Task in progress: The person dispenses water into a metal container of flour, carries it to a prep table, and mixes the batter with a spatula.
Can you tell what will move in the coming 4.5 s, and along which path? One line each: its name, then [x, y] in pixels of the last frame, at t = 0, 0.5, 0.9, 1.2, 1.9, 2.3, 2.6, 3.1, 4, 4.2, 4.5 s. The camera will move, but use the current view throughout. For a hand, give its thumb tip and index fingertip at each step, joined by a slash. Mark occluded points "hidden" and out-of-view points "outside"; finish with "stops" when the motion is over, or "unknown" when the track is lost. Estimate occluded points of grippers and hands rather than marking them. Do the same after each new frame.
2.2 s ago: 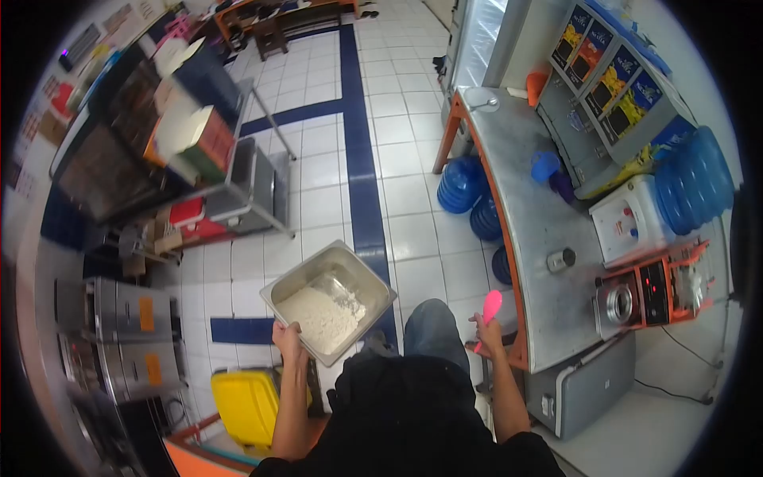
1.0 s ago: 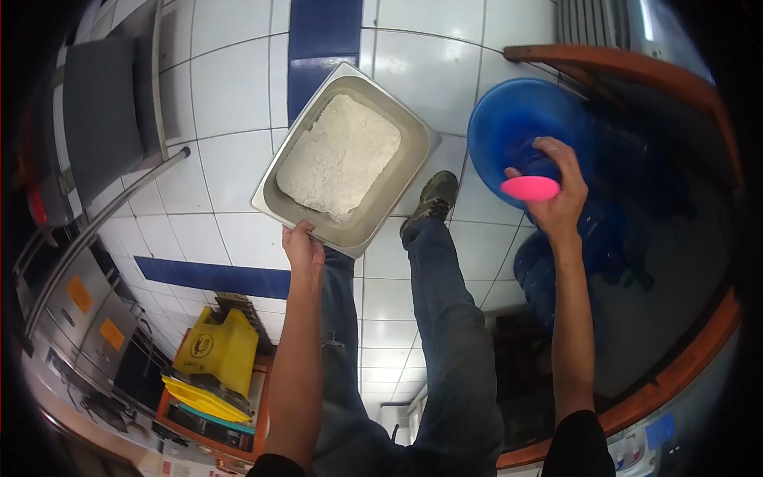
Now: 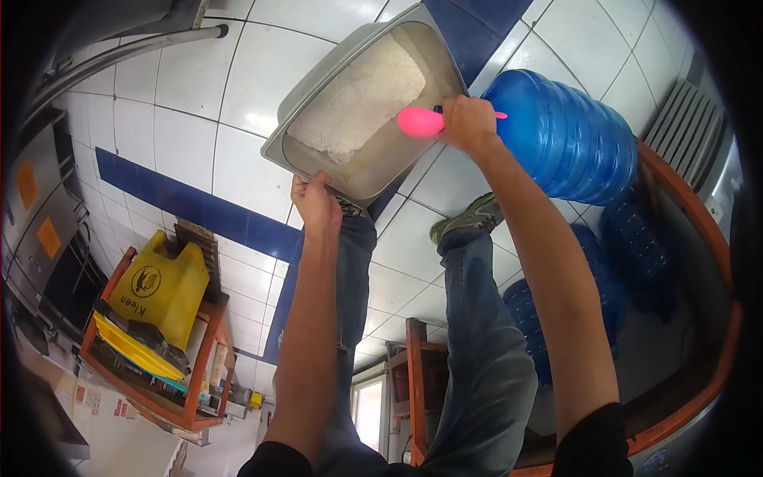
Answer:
steel pan of white flour mixture: [364, 107] [369, 98] [372, 95] [376, 87] stops
pink plastic spatula: [438, 120] [437, 100] [436, 94] [434, 86] [434, 77] [436, 74] [435, 75] [433, 74] stops
left hand: [326, 176]/[316, 165] [339, 171]/[325, 161] [342, 168]/[331, 158] [344, 161]/[333, 153] [349, 158]/[339, 150] [349, 157]/[338, 150] [352, 156]/[339, 151] [354, 160]/[343, 155] stops
right hand: [443, 132]/[450, 118] [444, 101]/[449, 95] [443, 94]/[448, 87] [445, 83]/[446, 78] [440, 75]/[445, 66] stops

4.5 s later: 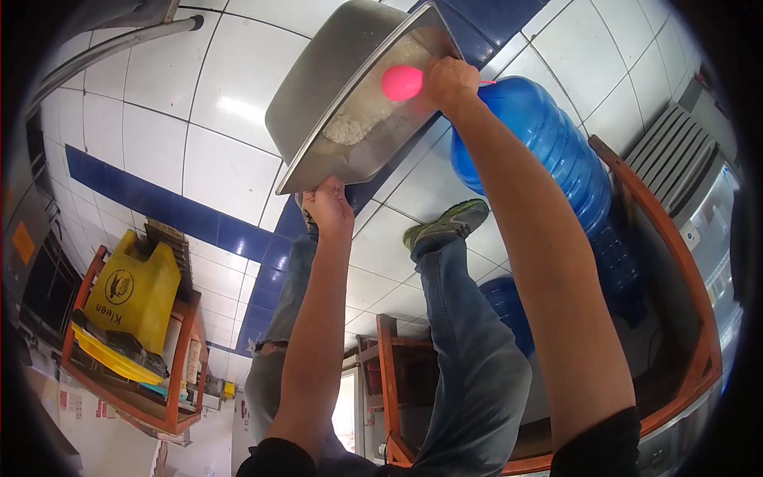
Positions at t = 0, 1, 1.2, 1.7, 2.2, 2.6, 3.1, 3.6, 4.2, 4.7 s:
steel pan of white flour mixture: [364, 97] [361, 93] [368, 94] [377, 113] [392, 132] [396, 137] [387, 140] [329, 245] outside outside
pink plastic spatula: [420, 82] [422, 82] [433, 88] [504, 167] [635, 333] [617, 338] [512, 152] [432, 184] hidden outside
large blue water jug: [532, 153] [530, 151] [530, 156] [542, 184] [583, 244] [562, 255] [559, 242] stops
left hand: [334, 178]/[320, 173] [334, 176]/[318, 169] [336, 168]/[320, 157] [343, 193]/[329, 179] [352, 201]/[341, 189] [356, 203]/[350, 194] [366, 216]/[356, 208] [310, 292]/[305, 274] outside outside
right hand: [428, 84]/[435, 75] [424, 94]/[439, 75] [433, 89]/[454, 75] [493, 169]/[510, 151] [614, 310]/[624, 304] [608, 322]/[609, 321] [507, 155]/[518, 132] [420, 205]/[432, 187] unknown

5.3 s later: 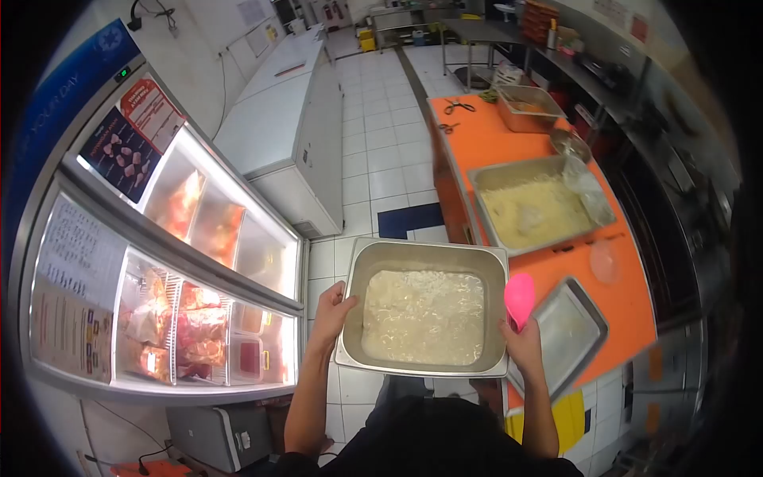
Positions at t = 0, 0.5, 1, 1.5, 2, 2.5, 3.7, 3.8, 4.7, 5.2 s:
steel pan of white flour mixture: [422, 308] [392, 172] [454, 137] [485, 139] [484, 135] [484, 137] stops
pink plastic spatula: [520, 310] [455, 161] [493, 131] [507, 129] [490, 139] [485, 132] [472, 136] [471, 132] [486, 124] [479, 136]
left hand: [356, 300]/[356, 299] [343, 149]/[347, 144] [420, 112]/[423, 110] [458, 103]/[464, 104] [458, 102]/[461, 106] [456, 106]/[459, 107] [451, 110]/[456, 115] stops
right hand: [500, 323]/[504, 319] [442, 167]/[449, 168] [486, 135]/[491, 134] [498, 130]/[500, 135] [487, 139]/[489, 145] [482, 133]/[482, 137] [469, 132]/[468, 141] [473, 128]/[470, 136] [479, 125]/[485, 129] [475, 140]/[483, 140]

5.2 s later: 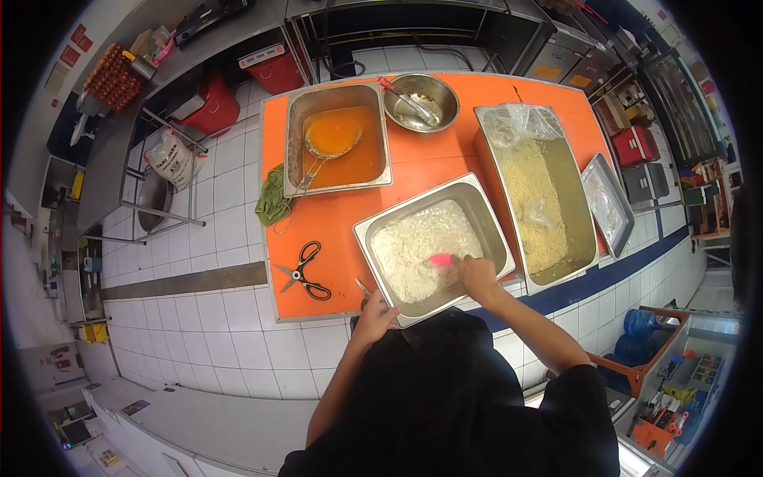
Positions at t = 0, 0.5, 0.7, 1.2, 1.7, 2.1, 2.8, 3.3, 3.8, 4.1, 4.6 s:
pink plastic spatula: [445, 260] [413, 267] [448, 257] [450, 271] [425, 258] [475, 229] [419, 282] [472, 219] [398, 249] [431, 264] [420, 258]
left hand: [399, 308]/[393, 291] [399, 308]/[393, 290] [400, 309]/[394, 298] [403, 313]/[396, 303] [402, 314]/[395, 304] [378, 324]/[371, 315] [335, 373]/[332, 373] [333, 365]/[330, 363] [326, 360]/[325, 357] [359, 305]/[354, 293] [396, 302]/[370, 267]
right hand: [462, 271]/[455, 257] [433, 277]/[426, 265] [465, 268]/[459, 259] [455, 271]/[467, 273] [433, 262]/[430, 262] [482, 239]/[484, 245] [438, 296]/[432, 281] [478, 231]/[480, 240] [408, 261]/[407, 256] [450, 268]/[445, 266] [438, 268]/[433, 257]

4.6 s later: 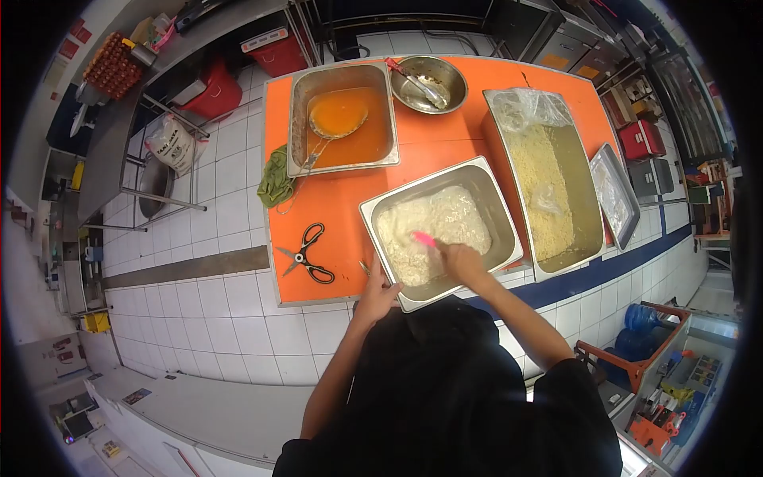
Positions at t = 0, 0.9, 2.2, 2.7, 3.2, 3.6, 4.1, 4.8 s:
pink plastic spatula: [427, 241] [421, 230] [410, 272] [464, 238] [476, 240] [448, 255] [423, 236] [464, 241]
left hand: [403, 285]/[376, 249] [398, 284]/[376, 252] [399, 292]/[380, 260] stops
right hand: [446, 252]/[440, 240] [438, 244]/[432, 232] [430, 278]/[418, 270] [479, 240]/[473, 241] [481, 246]/[492, 248] [448, 255]/[457, 258] [438, 249]/[435, 239] [471, 234]/[483, 238]

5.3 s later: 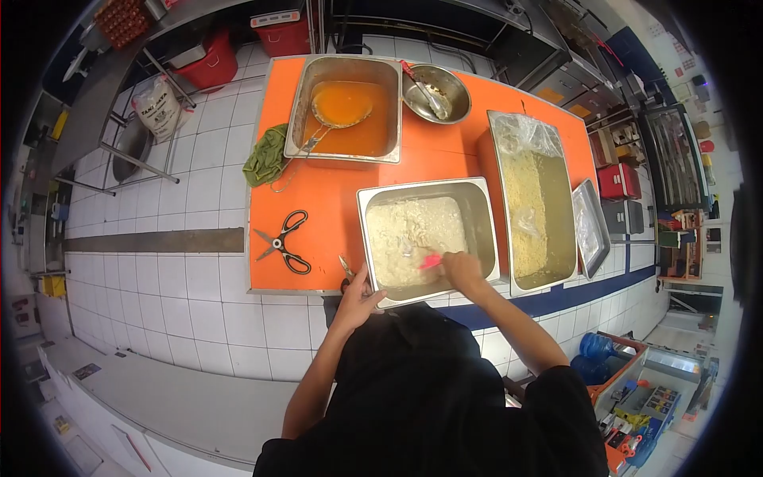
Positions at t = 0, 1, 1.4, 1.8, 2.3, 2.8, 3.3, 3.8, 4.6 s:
pink plastic spatula: [433, 261] [428, 251] [456, 247] [459, 230] [399, 225] [408, 265] [467, 234] [426, 266] [460, 233]
left hand: [385, 293]/[369, 259] [340, 288]/[330, 268] [264, 285]/[257, 273] [266, 292]/[260, 282] [383, 292]/[367, 259] stops
right hand: [444, 260]/[449, 264] [443, 247]/[449, 251] [460, 251]/[464, 255] [464, 237]/[463, 245] [412, 232]/[412, 239] [424, 271]/[425, 271] [476, 240]/[481, 242] [434, 274]/[442, 270] [466, 237]/[473, 242]

